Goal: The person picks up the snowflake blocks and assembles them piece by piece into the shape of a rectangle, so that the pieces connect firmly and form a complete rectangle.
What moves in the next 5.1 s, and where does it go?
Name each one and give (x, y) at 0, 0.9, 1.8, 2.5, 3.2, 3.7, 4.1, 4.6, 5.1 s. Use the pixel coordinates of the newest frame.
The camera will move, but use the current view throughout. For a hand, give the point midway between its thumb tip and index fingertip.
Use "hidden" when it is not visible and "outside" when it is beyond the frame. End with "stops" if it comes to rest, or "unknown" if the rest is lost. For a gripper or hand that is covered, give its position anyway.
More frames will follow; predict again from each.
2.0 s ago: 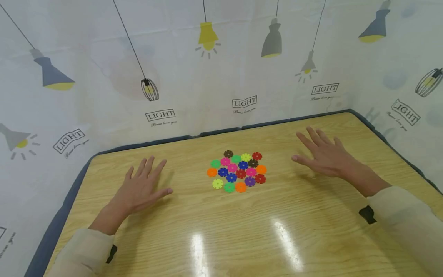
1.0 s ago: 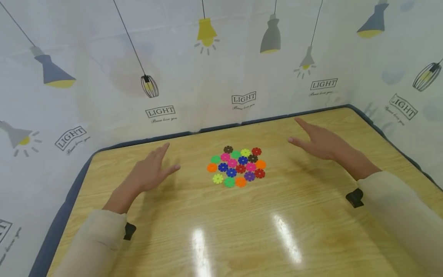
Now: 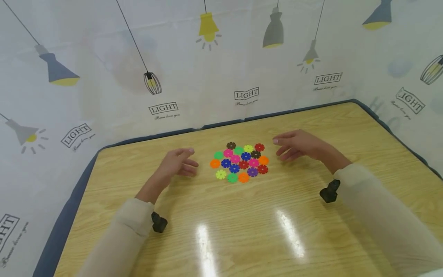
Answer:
yellow snowflake block: (221, 175) (221, 175) (221, 174) (216, 166) (221, 156) (230, 154) (233, 155) (234, 156) (225, 155)
orange snowflake block: (264, 161) (264, 161) (265, 160) (270, 153) (256, 150) (245, 153) (242, 154) (241, 157) (234, 155)
left hand: (195, 150) (219, 168) (222, 174) (218, 167) (224, 157) (231, 157) (233, 156) (234, 158) (227, 157)
right hand: (272, 140) (264, 155) (264, 158) (268, 155) (256, 153) (247, 155) (245, 156) (243, 158) (246, 155)

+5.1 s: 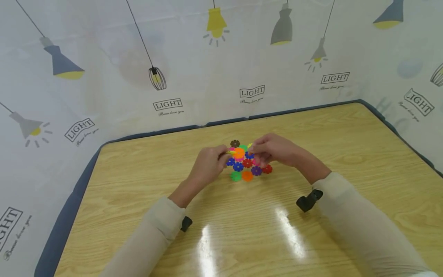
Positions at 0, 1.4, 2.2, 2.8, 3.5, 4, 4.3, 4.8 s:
yellow snowflake block: (230, 153) (221, 159) (223, 160) (226, 160) (228, 160) (230, 161) (229, 161) (219, 159)
orange snowflake block: (239, 153) (229, 158) (231, 159) (230, 158) (234, 156) (236, 157) (236, 156) (225, 156)
red snowflake block: (267, 168) (268, 168) (267, 157) (255, 154) (244, 151) (244, 154) (243, 153) (233, 151)
left hand: (231, 155) (221, 161) (223, 162) (226, 161) (227, 159) (229, 160) (228, 159) (220, 157)
right hand: (250, 153) (265, 168) (266, 158) (255, 155) (244, 153) (243, 155) (243, 154) (251, 147)

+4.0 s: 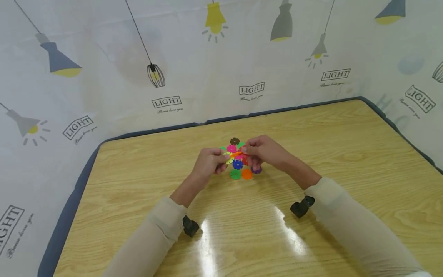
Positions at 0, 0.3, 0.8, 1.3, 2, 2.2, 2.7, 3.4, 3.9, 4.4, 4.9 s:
yellow snowflake block: (229, 158) (229, 159) (218, 157) (216, 158) (216, 160) (216, 160) (217, 159) (220, 158) (221, 157) (221, 158) (219, 155)
orange snowflake block: (235, 155) (235, 154) (224, 153) (223, 155) (223, 157) (222, 157) (224, 156) (227, 156) stops
red snowflake block: (243, 152) (243, 151) (233, 149) (231, 152) (230, 154) (230, 154) (231, 153) (236, 153) stops
purple snowflake block: (257, 169) (257, 169) (257, 169) (257, 169) (257, 169) (256, 169) (258, 167) (254, 157) (250, 153) (248, 154) (245, 156)
left hand: (228, 158) (228, 157) (220, 155) (217, 157) (218, 159) (218, 159) (218, 159) (222, 159) (223, 159) (224, 159) (227, 155)
right hand: (242, 153) (243, 152) (251, 145) (255, 154) (253, 166) (252, 167) (256, 168) (253, 158) (250, 155) (248, 156) (245, 156)

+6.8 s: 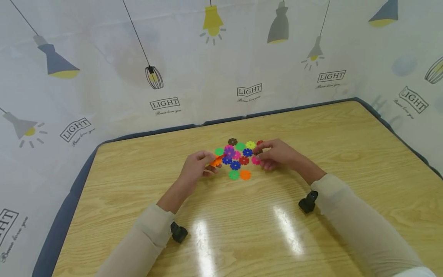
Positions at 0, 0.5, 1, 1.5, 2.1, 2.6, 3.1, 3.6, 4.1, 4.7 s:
purple snowflake block: (229, 152) (230, 154) (229, 155) (231, 157) (233, 155) (234, 151) (238, 152) stops
pink snowflake block: (256, 160) (256, 160) (258, 160) (261, 158) (258, 151) (251, 150) (248, 152) stops

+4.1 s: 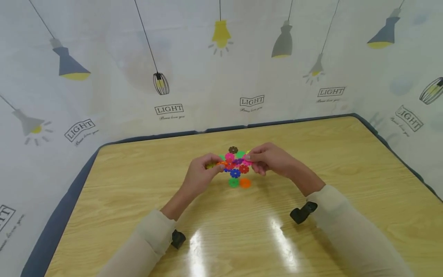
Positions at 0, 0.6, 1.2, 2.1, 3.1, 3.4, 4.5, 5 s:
yellow snowflake block: (210, 165) (211, 165) (211, 165) (211, 165) (216, 175) (213, 176) (202, 182) (203, 181)
orange snowflake block: (221, 165) (221, 163) (221, 163) (221, 163) (219, 172) (211, 174) stops
red snowflake block: (230, 164) (230, 163) (229, 164) (230, 163) (225, 167) (217, 168) stops
purple snowflake block: (238, 162) (238, 161) (237, 162) (237, 160) (232, 162) (225, 165) stops
pink snowflake block: (247, 161) (247, 160) (245, 161) (245, 159) (240, 159) (234, 161) stops
left hand: (225, 163) (225, 163) (224, 163) (224, 162) (224, 162) (217, 163) stops

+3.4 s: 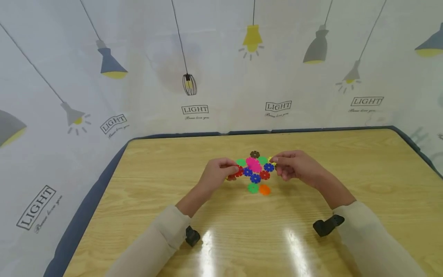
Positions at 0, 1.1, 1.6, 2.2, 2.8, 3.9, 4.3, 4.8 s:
yellow snowflake block: (233, 179) (222, 184) (223, 183) (224, 183) (226, 183) hidden hidden hidden
brown snowflake block: hidden (280, 167) (281, 170) (285, 174) (282, 165) (268, 168) stops
right hand: (271, 160) (276, 165) (276, 168) (280, 174) (277, 163) (266, 168) stops

